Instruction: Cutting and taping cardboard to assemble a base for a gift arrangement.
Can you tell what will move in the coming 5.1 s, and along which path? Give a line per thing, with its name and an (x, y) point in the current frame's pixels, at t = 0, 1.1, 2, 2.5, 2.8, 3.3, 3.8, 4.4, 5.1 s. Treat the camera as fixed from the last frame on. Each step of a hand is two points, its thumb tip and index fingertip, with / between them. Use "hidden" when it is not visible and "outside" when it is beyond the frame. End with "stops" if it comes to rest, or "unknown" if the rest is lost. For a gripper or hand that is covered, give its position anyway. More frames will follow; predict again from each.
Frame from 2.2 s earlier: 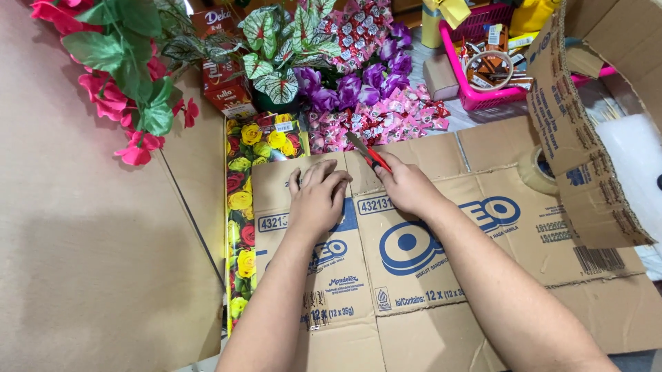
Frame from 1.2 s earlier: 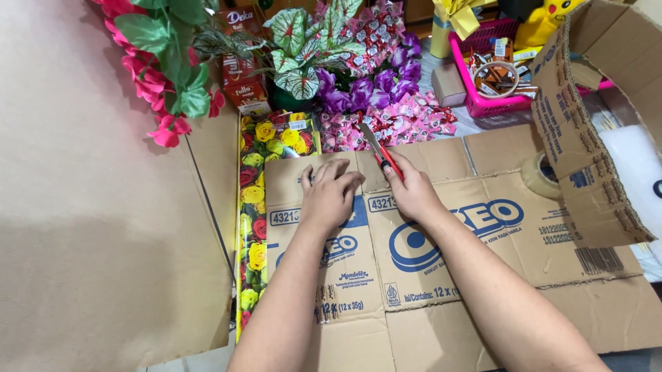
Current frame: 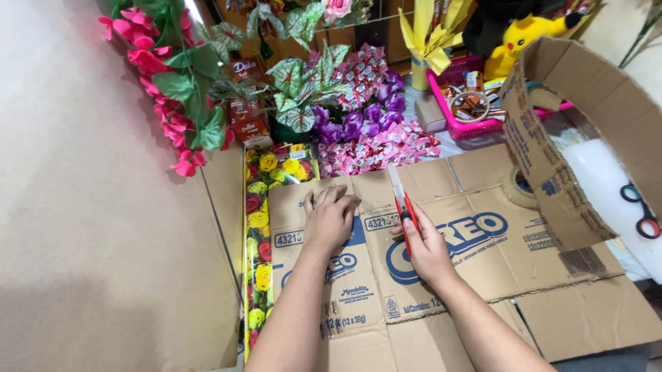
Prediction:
red utility knife: (405, 209) (424, 223) (442, 229) (408, 241) (410, 255) (378, 241) (371, 238) (373, 235) (369, 228)
left hand: (351, 205)/(359, 203) (387, 200)/(378, 216) (384, 186)/(371, 215) (372, 243)/(374, 215) (371, 218)/(375, 213) (349, 195)/(355, 187) (349, 184)/(334, 176) (348, 180)/(328, 175) (345, 181)/(328, 176)
right hand: (407, 221)/(405, 200) (431, 227)/(419, 218) (443, 241)/(433, 230) (411, 261)/(408, 243) (413, 276)/(410, 256) (384, 256)/(376, 233) (377, 250)/(373, 229) (377, 253)/(375, 225) (385, 264)/(370, 221)

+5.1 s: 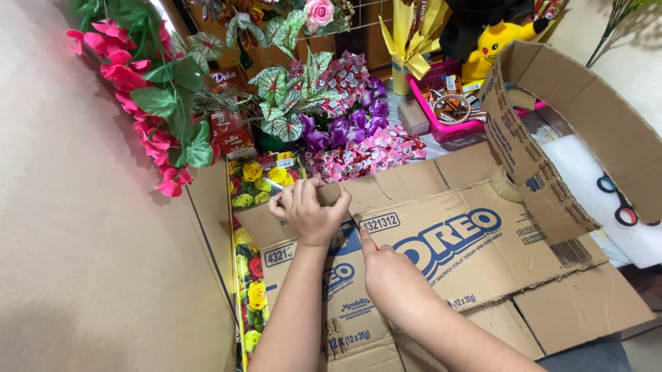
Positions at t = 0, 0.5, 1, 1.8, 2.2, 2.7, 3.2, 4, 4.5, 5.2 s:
red utility knife: (365, 235) (368, 249) (370, 254) (370, 241) (369, 238) (371, 250) (372, 250) (374, 258) stops
left hand: (338, 189)/(321, 185) (339, 191)/(324, 192) (341, 192)/(328, 195) (344, 193)/(329, 198) (344, 193)/(329, 199) stops
right hand: (385, 271)/(365, 228) (379, 281)/(364, 237) (382, 286)/(366, 241) (374, 258)/(380, 259) (372, 253)/(380, 253) (383, 278)/(369, 234) (382, 278)/(369, 232) (387, 291)/(371, 241) (395, 296)/(371, 244) (390, 287)/(370, 240)

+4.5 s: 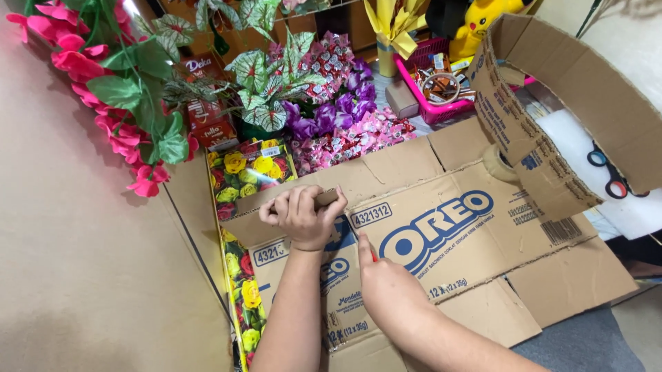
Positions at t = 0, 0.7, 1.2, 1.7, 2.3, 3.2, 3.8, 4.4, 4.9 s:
red utility knife: (371, 250) (370, 246) (373, 253) (375, 255) (370, 250) (371, 251) (360, 241) (384, 189) (378, 171)
flattened Oreo cardboard: (407, 249) (407, 249) (407, 250) (407, 250) (405, 249) (406, 250) (409, 247) (419, 252) (420, 253)
left hand: (335, 186)/(320, 194) (333, 187)/(319, 195) (334, 188)/(319, 195) (335, 188)/(319, 197) (338, 189)/(323, 199) (337, 190)/(323, 200) (336, 189)/(317, 199) (329, 184)/(312, 193) (329, 179)/(327, 166)
right hand: (392, 285)/(365, 233) (386, 277)/(363, 230) (390, 287)/(365, 235) (393, 288)/(368, 239) (391, 284)/(366, 234) (388, 284)/(365, 234) (387, 274)/(367, 232) (387, 202)/(381, 189) (383, 185)/(376, 176)

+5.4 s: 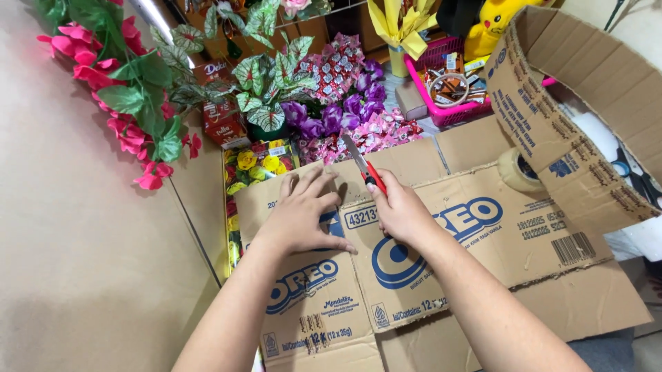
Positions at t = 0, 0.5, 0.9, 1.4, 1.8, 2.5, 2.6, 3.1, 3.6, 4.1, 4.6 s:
red utility knife: (369, 175) (370, 173) (368, 176) (363, 203) (347, 230) (341, 232) (343, 238) (345, 250) (346, 256) (366, 285) (372, 298)
left hand: (356, 252)/(339, 209) (319, 193)/(316, 191) (329, 240)/(323, 219) (339, 257)/(324, 231) (337, 256)/(326, 222) stops
right hand: (371, 187)/(368, 179) (371, 187)/(368, 177) (370, 190)/(366, 179) (366, 219)/(366, 203) (353, 242)/(351, 228) (357, 250)/(354, 247) (360, 262)/(357, 260) (364, 270)/(362, 257) (364, 278)/(355, 256) (385, 323)/(362, 269) (393, 338)/(368, 282)

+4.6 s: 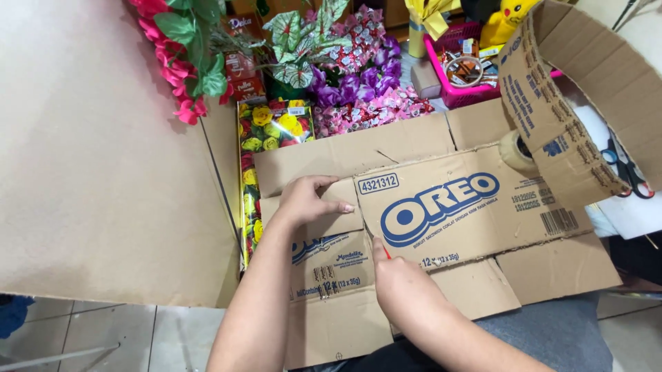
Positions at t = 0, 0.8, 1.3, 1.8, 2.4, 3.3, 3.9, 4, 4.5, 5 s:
red utility knife: (384, 250) (391, 264) (387, 264) (381, 260) (381, 263) (387, 274) (387, 256) (386, 254) (381, 244) (379, 249)
flattened Oreo cardboard: (408, 221) (407, 222) (407, 222) (407, 223) (406, 221) (406, 223) (407, 211) (405, 209) (400, 202) (400, 202)
left hand: (352, 210)/(343, 182) (352, 209)/(341, 181) (352, 211)/(341, 182) (353, 211)/(338, 181) (351, 210)/(339, 180) (351, 209)/(340, 183) (360, 180)/(337, 164) (361, 175)/(339, 166) (357, 161)/(337, 165) (355, 159)/(336, 160)
right hand: (403, 283)/(380, 237) (413, 301)/(385, 251) (407, 298)/(384, 251) (402, 293)/(384, 252) (409, 301)/(384, 257) (416, 312)/(390, 267) (417, 296)/(391, 251) (414, 290)/(389, 248) (387, 255)/(385, 233) (410, 290)/(384, 244)

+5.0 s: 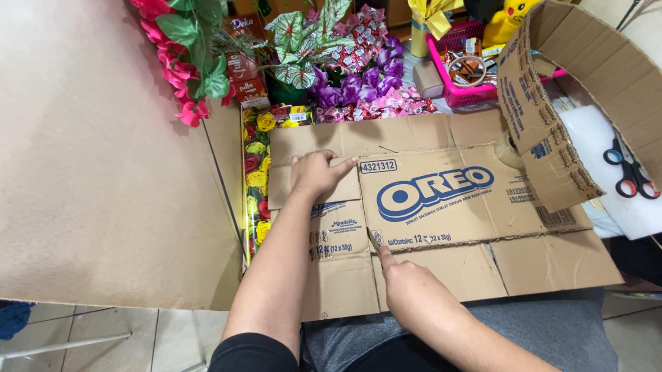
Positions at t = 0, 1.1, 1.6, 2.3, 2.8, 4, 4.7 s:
red utility knife: (381, 249) (379, 253) (377, 270) (435, 207) (440, 210) (448, 175) (448, 178)
left hand: (356, 158)/(337, 160) (354, 154)/(339, 167) (351, 149)/(340, 158) (354, 170)/(342, 166) (357, 170)/(346, 164) (387, 163)/(378, 144) (384, 140)/(383, 143)
right hand: (412, 290)/(386, 244) (410, 298)/(384, 247) (403, 310)/(380, 264) (414, 252)/(439, 191) (422, 260)/(443, 195) (442, 183)/(450, 175) (443, 187)/(452, 178)

